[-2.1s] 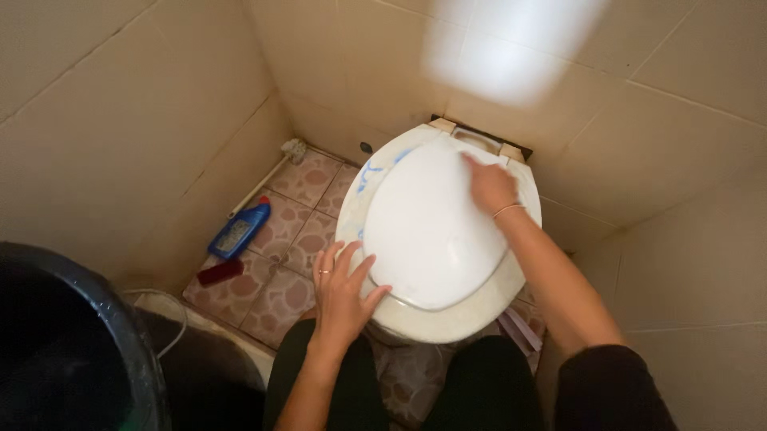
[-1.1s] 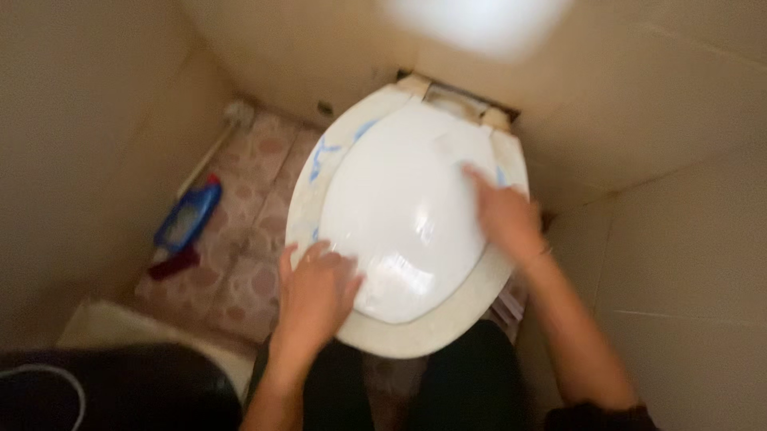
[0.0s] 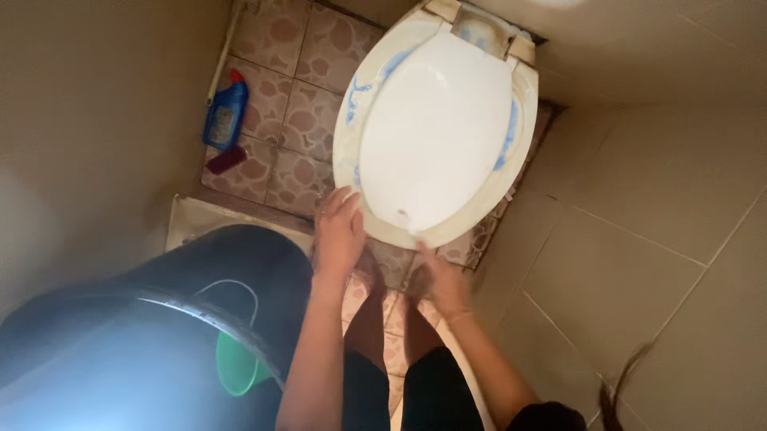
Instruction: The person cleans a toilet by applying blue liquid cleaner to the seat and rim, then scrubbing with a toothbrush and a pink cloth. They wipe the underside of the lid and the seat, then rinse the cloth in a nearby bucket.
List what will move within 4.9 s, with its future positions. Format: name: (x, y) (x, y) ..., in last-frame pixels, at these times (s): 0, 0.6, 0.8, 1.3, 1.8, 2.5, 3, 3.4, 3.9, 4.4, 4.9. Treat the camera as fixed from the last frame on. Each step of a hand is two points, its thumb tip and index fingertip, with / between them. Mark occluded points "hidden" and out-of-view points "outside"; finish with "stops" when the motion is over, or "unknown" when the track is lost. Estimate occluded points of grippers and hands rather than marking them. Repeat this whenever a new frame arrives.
white and green toothbrush: (416, 236) (440, 246) (417, 231) (519, 59) (546, 52) (526, 48) (520, 53) (495, 21) (485, 39) (485, 43) (512, 32)
left hand: (358, 211)/(359, 195) (380, 201)/(384, 186) (401, 192)/(406, 175) (431, 205)/(428, 153) (414, 193)/(436, 151) (415, 189)/(443, 149) (413, 185)/(442, 146) (412, 185)/(441, 146) (408, 179)/(439, 140) stops
right hand: (436, 268)/(421, 239) (450, 276)/(437, 249) (447, 253)/(428, 230) (538, 82)/(525, 61) (556, 61)/(542, 58) (532, 67)/(511, 49) (527, 73)/(527, 66) (527, 61)/(509, 35) (515, 75)/(503, 60) (509, 63)/(502, 70) (526, 58)/(513, 34)

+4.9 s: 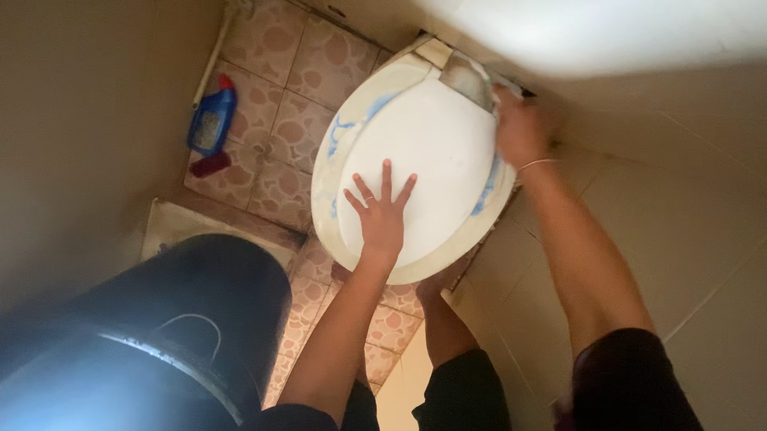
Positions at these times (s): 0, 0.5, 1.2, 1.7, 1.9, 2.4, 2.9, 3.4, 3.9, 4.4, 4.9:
white and green toothbrush: (489, 84) (435, 53) (471, 82) (493, 76) (527, 96) (527, 133) (446, 209) (493, 117) (496, 116) (473, 98) (463, 85)
left hand: (383, 209)/(413, 173) (384, 209)/(413, 172) (383, 211)/(413, 172) (381, 206)/(412, 167) (382, 205)/(410, 165) (385, 230)/(344, 196) (395, 268)/(383, 215) (387, 259)/(403, 227) (389, 253)/(400, 235) stops
right hand: (500, 110)/(490, 85) (466, 91)/(447, 65) (479, 112)/(468, 83) (512, 114)/(499, 93) (546, 123)/(531, 107) (532, 169)/(528, 144) (469, 219)/(458, 190) (491, 146)/(491, 123) (497, 137)/(495, 113) (481, 121)/(479, 101) (482, 101)/(470, 95)

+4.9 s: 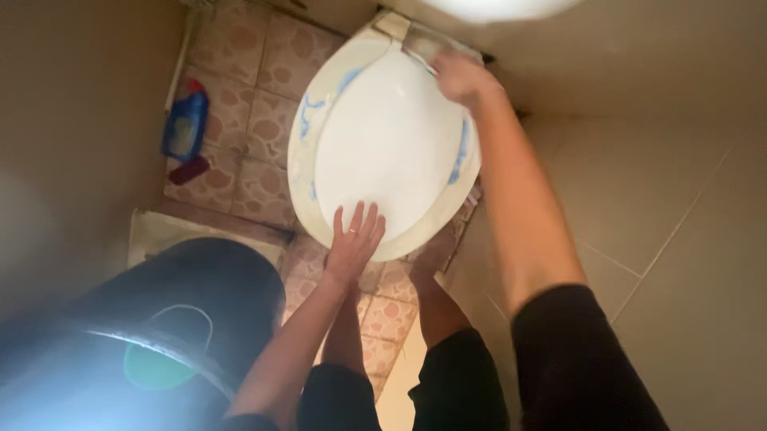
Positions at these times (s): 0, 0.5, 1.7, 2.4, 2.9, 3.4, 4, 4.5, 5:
white and green toothbrush: (425, 63) (498, 119) (579, 53) (534, 62) (479, 45) (479, 28) (498, 24) (516, 20) (558, 92)
white toilet lid: (391, 144) (393, 143) (462, 44) stops
left hand: (370, 239)/(380, 219) (379, 249)/(384, 239) (332, 181)/(333, 166) (325, 259)/(321, 244) (300, 268)/(292, 254) (293, 271)/(288, 258) (296, 269)/(290, 256) (296, 272)/(289, 259) (301, 259)/(295, 242)
right hand: (445, 76)/(434, 72) (510, 134)/(502, 121) (575, 95)/(577, 95) (529, 99)/(525, 96) (496, 76)/(499, 78) (520, 53)/(518, 69) (525, 30)/(529, 36) (552, 53)/(552, 30) (598, 128)/(612, 140)

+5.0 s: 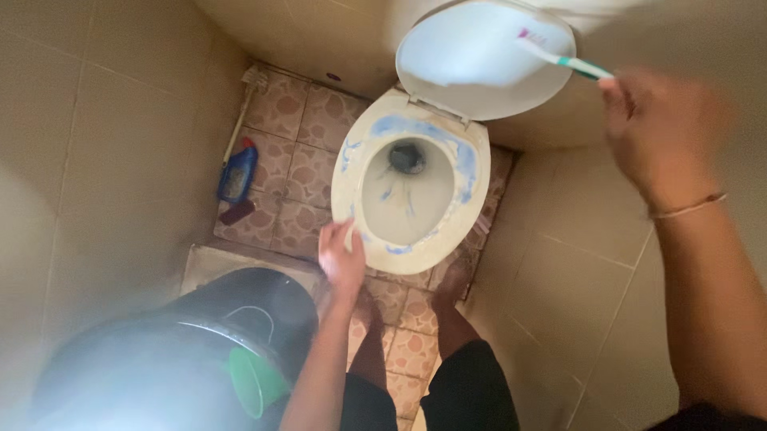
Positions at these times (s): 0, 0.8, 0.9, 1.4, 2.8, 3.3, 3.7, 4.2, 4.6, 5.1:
white and green toothbrush: (568, 62) (493, 2) outside outside (551, 185) outside outside outside outside hidden
white toilet lid: (484, 60) (511, 40) (511, 37) (510, 40) (510, 54) stops
pink scrub brush: (482, 225) (482, 225) (482, 225) (482, 225) (515, 204) (754, 277) outside (619, 282) (596, 55) (439, 29)
left hand: (355, 234)/(351, 219) (446, 1)/outside (446, 1)/outside (436, 8)/(436, 3) (469, 213)/(464, 195) (503, 265)/(501, 244) (500, 292)/(502, 270) (480, 296)/(479, 273) (421, 257)/(414, 237) (400, 214)/(391, 195)
right hand: (601, 82)/(614, 94) (524, 72)/(494, 24) (533, 74)/(498, 24) (552, 74)/(548, 30) (514, 209)/(517, 214) (747, 298)/(757, 297) outside (638, 288)/(636, 288) (575, 81)/(597, 29) (419, 55)/(390, 26)

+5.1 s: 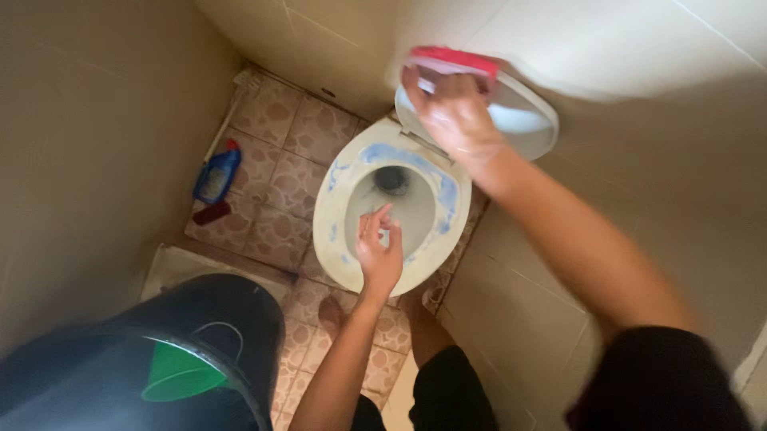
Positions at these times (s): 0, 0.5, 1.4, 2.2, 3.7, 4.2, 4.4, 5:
pink scrub brush: (453, 69) (442, 58) (456, 60) (545, 140) (353, 173) (350, 148) (330, 197) (379, 148)
left hand: (394, 223)/(389, 205) (368, 230)/(363, 212) (369, 236)/(363, 218) (362, 235)/(357, 218) (342, 254)/(314, 239) (344, 254)/(318, 237) (343, 250)/(316, 233) (349, 257)/(312, 233)
right hand: (432, 89)/(412, 60) (431, 92)/(417, 61) (437, 85)/(425, 67) (536, 135)/(577, 129) (355, 160)/(362, 148) (346, 149)/(343, 139) (330, 188)/(322, 174) (379, 155)/(376, 134)

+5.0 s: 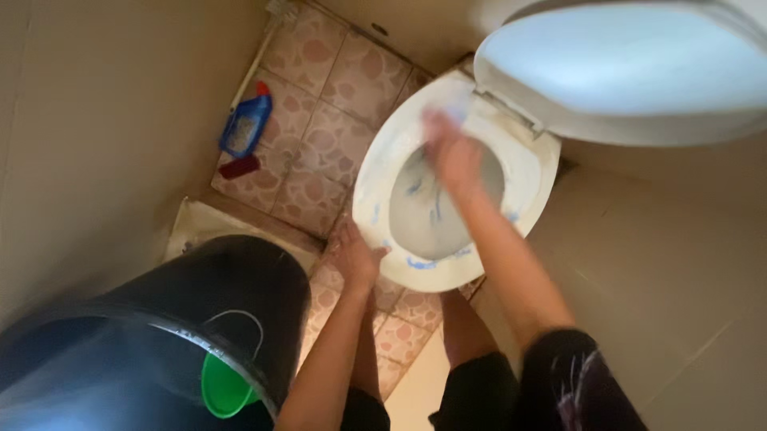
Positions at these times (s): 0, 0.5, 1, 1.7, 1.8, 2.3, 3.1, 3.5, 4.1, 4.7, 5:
pink scrub brush: (436, 127) (459, 114) (411, 133) (497, 113) (521, 140) (527, 177) (520, 190) (434, 257) (385, 197) (367, 229) (422, 109)
left hand: (390, 250)/(349, 220) (395, 255)/(348, 220) (398, 252)/(350, 216) (401, 252)/(353, 220) (402, 252)/(354, 220) (404, 250)/(355, 218) (405, 252)/(352, 215) (379, 220)/(373, 216) (340, 215)/(347, 207) (316, 235)/(329, 219) (335, 236)/(340, 218)
right hand: (438, 136)/(436, 110) (441, 128)/(439, 108) (428, 123)/(423, 99) (494, 129)/(503, 106) (509, 136)/(519, 114) (516, 188)/(523, 171) (510, 199)/(516, 181) (432, 258)/(441, 237) (383, 214)/(383, 200) (384, 208)/(383, 196) (401, 176)/(402, 164)

